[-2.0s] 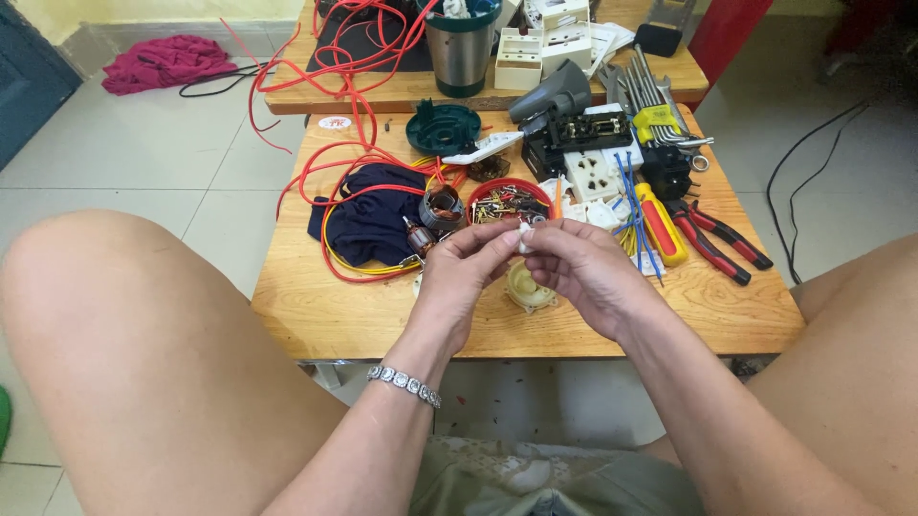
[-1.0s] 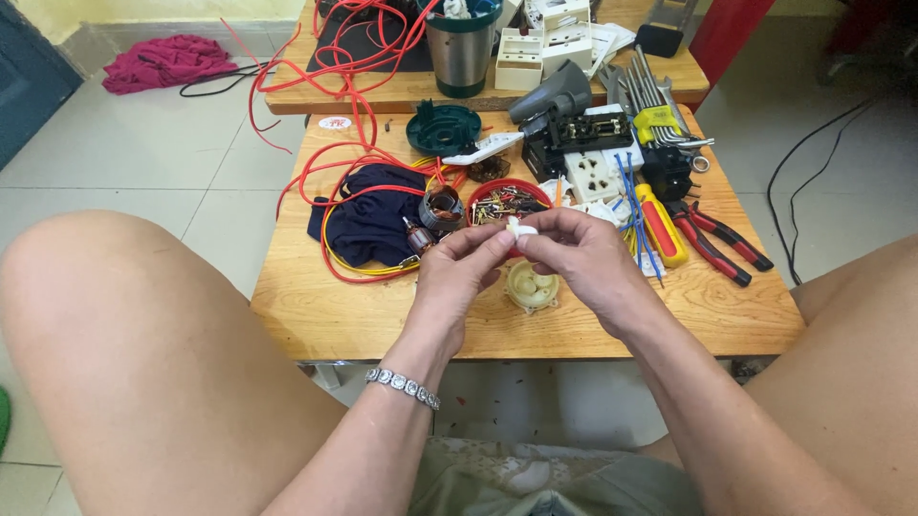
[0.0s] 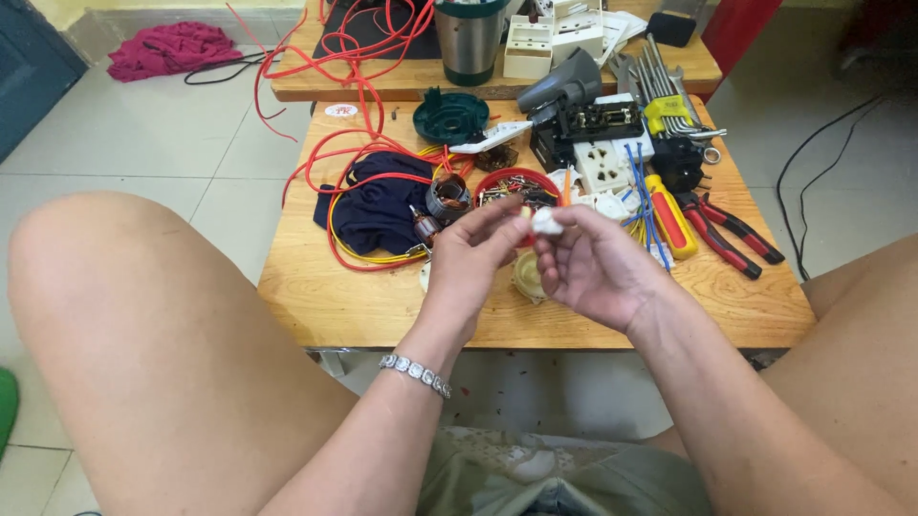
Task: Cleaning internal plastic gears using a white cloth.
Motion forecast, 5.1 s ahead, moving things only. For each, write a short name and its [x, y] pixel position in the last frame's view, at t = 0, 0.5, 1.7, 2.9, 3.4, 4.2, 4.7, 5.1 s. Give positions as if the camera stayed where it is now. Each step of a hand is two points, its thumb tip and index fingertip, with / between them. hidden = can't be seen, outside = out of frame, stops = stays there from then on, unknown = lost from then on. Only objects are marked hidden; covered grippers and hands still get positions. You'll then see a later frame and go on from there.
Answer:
left hand: [530, 222]/[521, 196] [506, 219]/[510, 200] [533, 228]/[526, 209] [522, 226]/[517, 217] [524, 224]/[522, 225] [527, 221]/[525, 211] [526, 219]/[526, 203] [535, 228]/[528, 207]
right hand: [551, 208]/[542, 230] [535, 217]/[541, 205] [538, 221]/[544, 214] [529, 240]/[523, 218] [536, 246]/[526, 225] [536, 251]/[526, 231] [544, 243]/[528, 224] [538, 233]/[532, 204]

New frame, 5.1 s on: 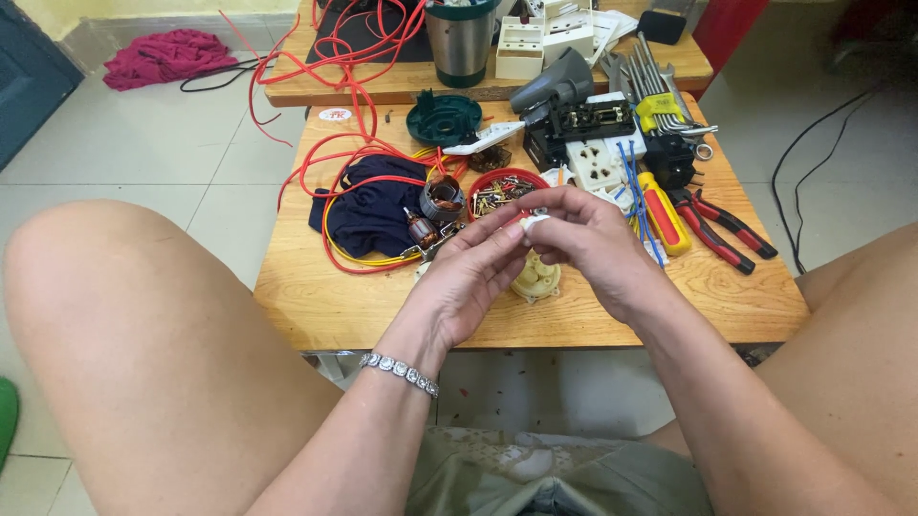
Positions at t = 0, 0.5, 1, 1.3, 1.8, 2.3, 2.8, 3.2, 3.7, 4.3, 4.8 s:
small white cloth wad: [534, 222] [560, 214] [556, 215] [556, 215] [548, 219] [534, 213] [529, 206] [524, 210] [522, 218] [533, 222] [536, 230]
small cream plastic gear: [524, 222] [423, 205] [469, 263] hidden hidden hidden hidden hidden hidden hidden hidden
small cream plastic gear: hidden [527, 272] [527, 272] [527, 272] [524, 272] [494, 213] [512, 213] [514, 216] [509, 218] [520, 222] [524, 230]
left hand: [523, 227]/[517, 207] [443, 207]/[430, 194] [473, 281]/[476, 255] [501, 268]/[501, 251] [529, 285]/[520, 268] [495, 208]/[494, 213] [503, 206]/[506, 220] [516, 222]/[510, 204] [505, 222]/[501, 211] [518, 236]/[513, 208] [520, 245]/[520, 217]
right hand: [526, 232]/[521, 203] [556, 214]/[558, 198] [555, 215]/[555, 205] [553, 214]/[555, 203] [549, 218]/[552, 208] [531, 215]/[538, 206] [522, 215]/[531, 199] [521, 224]/[531, 214] [529, 238]/[521, 214] [529, 229]/[528, 227] [526, 232]/[537, 216]

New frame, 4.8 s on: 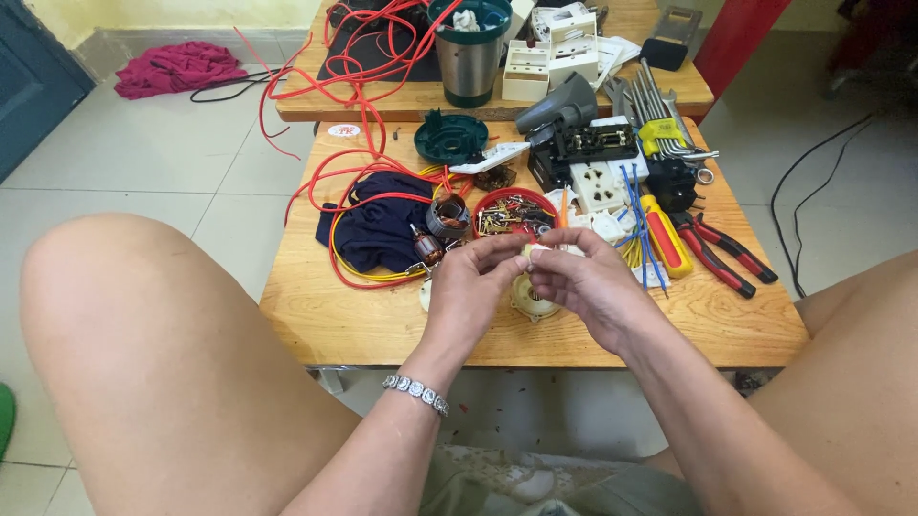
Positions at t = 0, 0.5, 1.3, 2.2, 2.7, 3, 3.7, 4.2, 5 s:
small white cloth wad: [541, 252] [528, 252] [531, 246] [527, 244] [527, 247] [527, 245] [543, 273] [532, 253] [536, 268]
small cream plastic gear: [529, 252] [516, 253] [524, 240] [522, 243] [520, 236] [516, 242] [534, 261] [528, 251] [527, 256]
left hand: [526, 267]/[526, 240] [511, 253]/[508, 247] [524, 247]/[519, 231] [520, 246]/[517, 236] [518, 246]/[514, 235] [515, 252]/[508, 240] [533, 272]/[531, 244] [524, 258]/[517, 249] [530, 271]/[524, 245]
right hand: [531, 254]/[542, 239] [528, 268]/[528, 240] [532, 246]/[532, 239] [525, 249]/[534, 242] [527, 244]/[532, 236] [527, 261]/[528, 244] [541, 257]/[539, 273] [534, 247]/[535, 254] [534, 259]/[533, 268]

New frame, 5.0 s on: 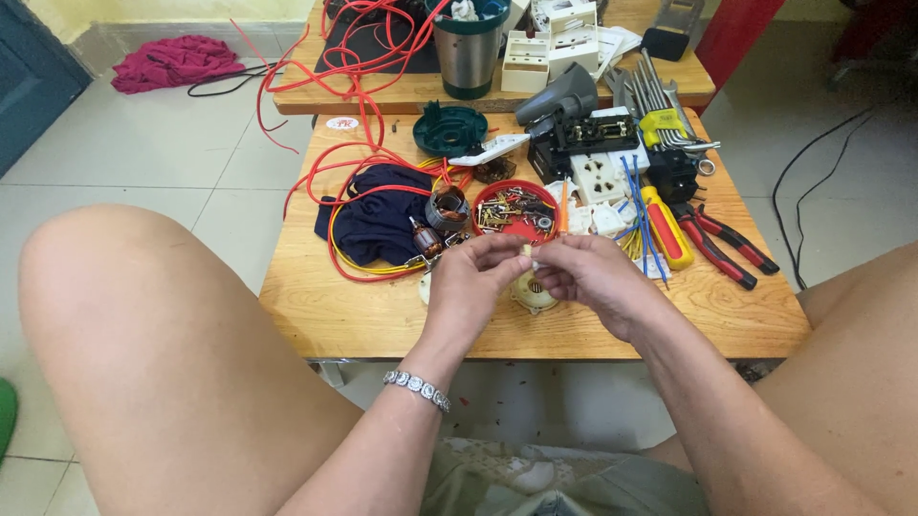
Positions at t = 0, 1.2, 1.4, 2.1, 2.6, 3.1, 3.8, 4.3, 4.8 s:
left hand: [529, 266]/[523, 240] [528, 258]/[520, 242] [525, 251]/[516, 243] [528, 255]/[520, 245] [508, 246]/[506, 245] [518, 247]/[512, 243] [519, 259]/[525, 247] [513, 257]/[522, 242] [516, 257]/[516, 257]
right hand: [533, 253]/[532, 262] [529, 252]/[529, 260] [531, 248]/[531, 257] [531, 253]/[535, 247] [519, 255]/[522, 244] [529, 263]/[528, 246] [531, 263]/[534, 252] [530, 257]/[527, 247] [525, 265]/[524, 254]

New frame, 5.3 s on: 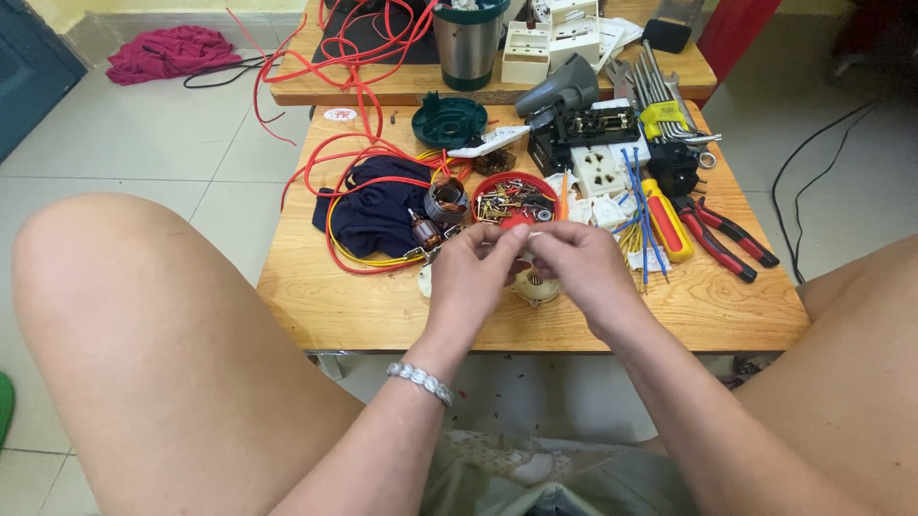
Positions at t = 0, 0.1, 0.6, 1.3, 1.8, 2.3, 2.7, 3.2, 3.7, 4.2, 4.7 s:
left hand: [523, 234]/[519, 243] [512, 233]/[512, 245] [511, 233]/[502, 240] [511, 224]/[510, 247] [516, 235]/[516, 244] [514, 231]/[513, 248] [520, 233]/[523, 247] [521, 239]/[524, 239] [523, 239]/[520, 231] [517, 235]/[515, 243] [513, 233]/[504, 231]

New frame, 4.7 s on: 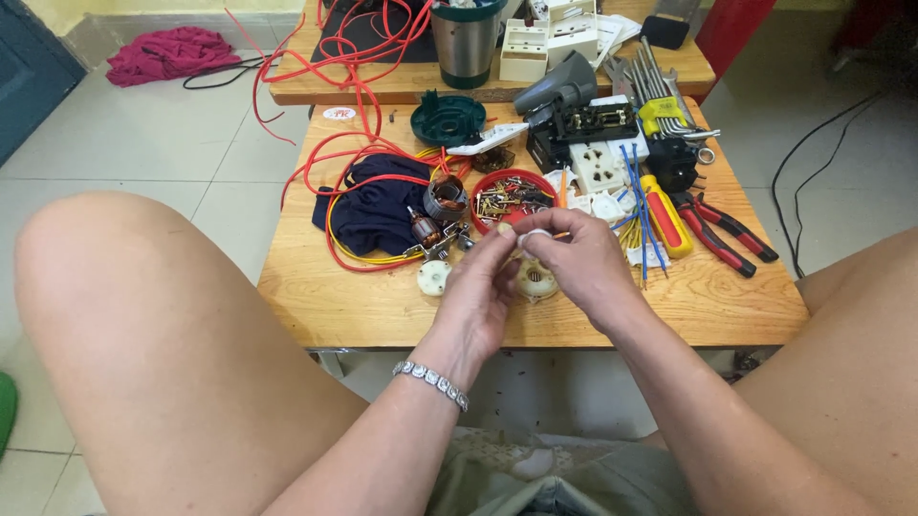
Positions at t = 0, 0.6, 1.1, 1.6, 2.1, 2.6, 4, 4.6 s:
left hand: [513, 229]/[504, 227] [521, 234]/[522, 246] [528, 251]/[527, 242] [517, 240]/[519, 243] [524, 240]/[520, 221] [520, 232]/[527, 235] [526, 232]/[524, 222] [523, 235]/[520, 223]
right hand: [530, 251]/[521, 231] [526, 240]/[529, 227] [534, 243]/[533, 228] [535, 256]/[526, 228] [533, 243]/[522, 212] [538, 255]/[519, 219] [535, 246]/[518, 207] [531, 247]/[515, 209]

